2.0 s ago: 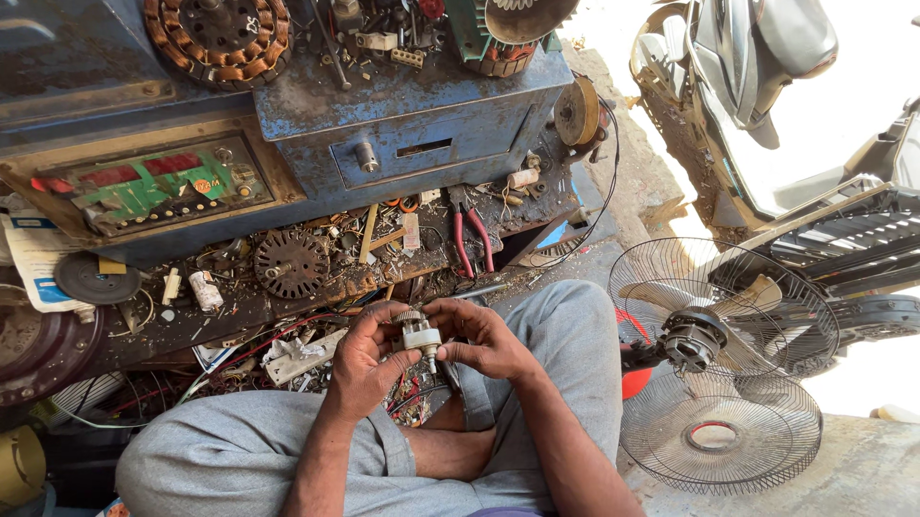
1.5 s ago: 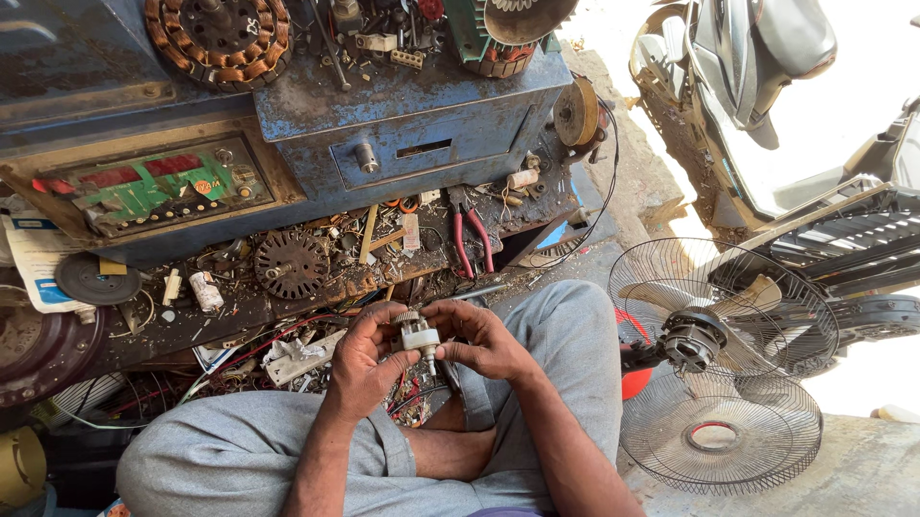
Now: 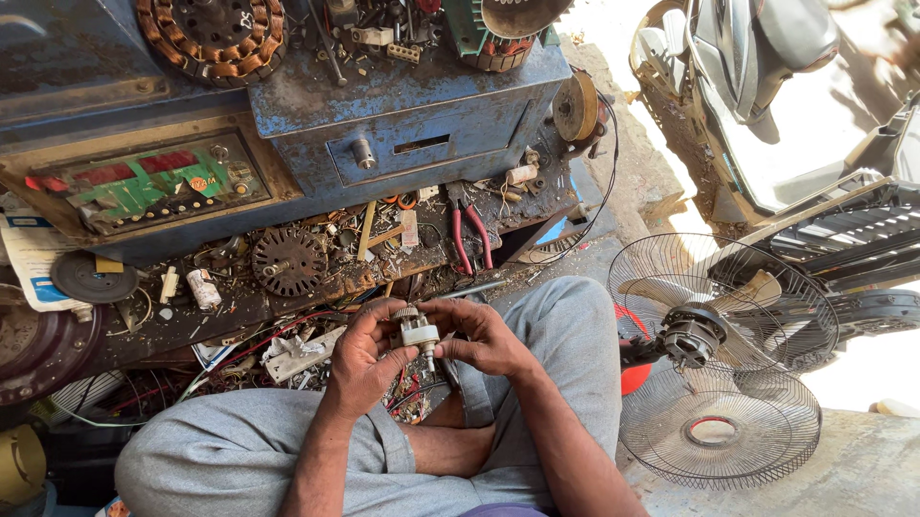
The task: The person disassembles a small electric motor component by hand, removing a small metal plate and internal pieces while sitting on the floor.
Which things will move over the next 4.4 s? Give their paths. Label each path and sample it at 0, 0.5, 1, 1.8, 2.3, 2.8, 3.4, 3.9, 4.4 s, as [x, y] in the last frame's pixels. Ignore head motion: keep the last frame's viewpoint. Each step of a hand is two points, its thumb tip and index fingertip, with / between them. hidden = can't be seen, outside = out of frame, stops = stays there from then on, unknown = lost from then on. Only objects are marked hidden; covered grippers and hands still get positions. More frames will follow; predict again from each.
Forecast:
right hand: [435, 353]/[420, 306] [435, 373]/[420, 297] [432, 365]/[421, 294] [440, 355]/[425, 311] [434, 369]/[424, 295] [438, 362]/[421, 299] [440, 352]/[426, 307] [440, 372]/[426, 293] [433, 372]/[425, 295]

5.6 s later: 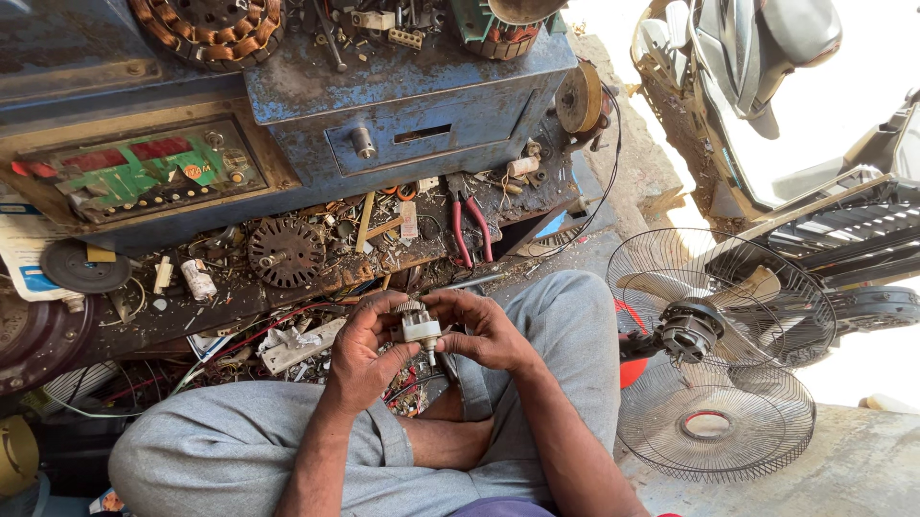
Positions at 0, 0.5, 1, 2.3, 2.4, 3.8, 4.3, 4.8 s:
small white and metal fan gearbox: [420, 327] [416, 319] [415, 317] [413, 318] [416, 320] [417, 324] [428, 321] [430, 301]
left hand: [416, 346]/[406, 298] [412, 338]/[398, 292] [414, 337]/[398, 291] [411, 335]/[395, 291] [414, 337]/[398, 294] [414, 341]/[401, 298] [432, 336]/[419, 287] [418, 321]/[390, 271]
right hand: [437, 348]/[422, 302] [436, 365]/[423, 287] [433, 363]/[422, 289] [437, 375]/[421, 289] [432, 372]/[419, 287] [433, 347]/[419, 298] [438, 325]/[423, 302] [446, 318]/[446, 275]

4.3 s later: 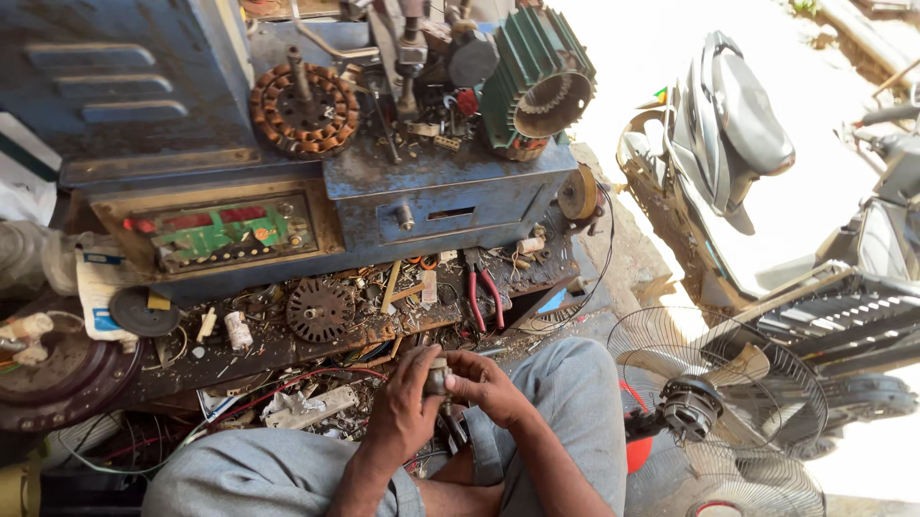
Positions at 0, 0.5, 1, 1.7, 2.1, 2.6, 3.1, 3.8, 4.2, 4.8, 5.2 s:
small white and metal fan gearbox: [438, 378] [442, 358] [426, 349] [433, 349] [435, 350] [433, 352] [431, 364] [427, 366] [427, 366] [430, 374] [430, 374]
left hand: [442, 391]/[433, 344] [430, 376]/[409, 329] [413, 363]/[408, 337] [420, 366]/[410, 341] [422, 373]/[411, 340] [420, 367]/[411, 347] [412, 363]/[413, 341] [429, 378]/[407, 337] stops
right hand: [448, 381]/[433, 361] [455, 376]/[456, 337] [456, 375]/[449, 348] [466, 356]/[462, 360] [469, 354]/[466, 357] [469, 359]/[464, 362] [441, 413]/[436, 343] [435, 416]/[436, 348] [433, 413]/[438, 341] [445, 393]/[443, 346] [442, 390]/[441, 350]

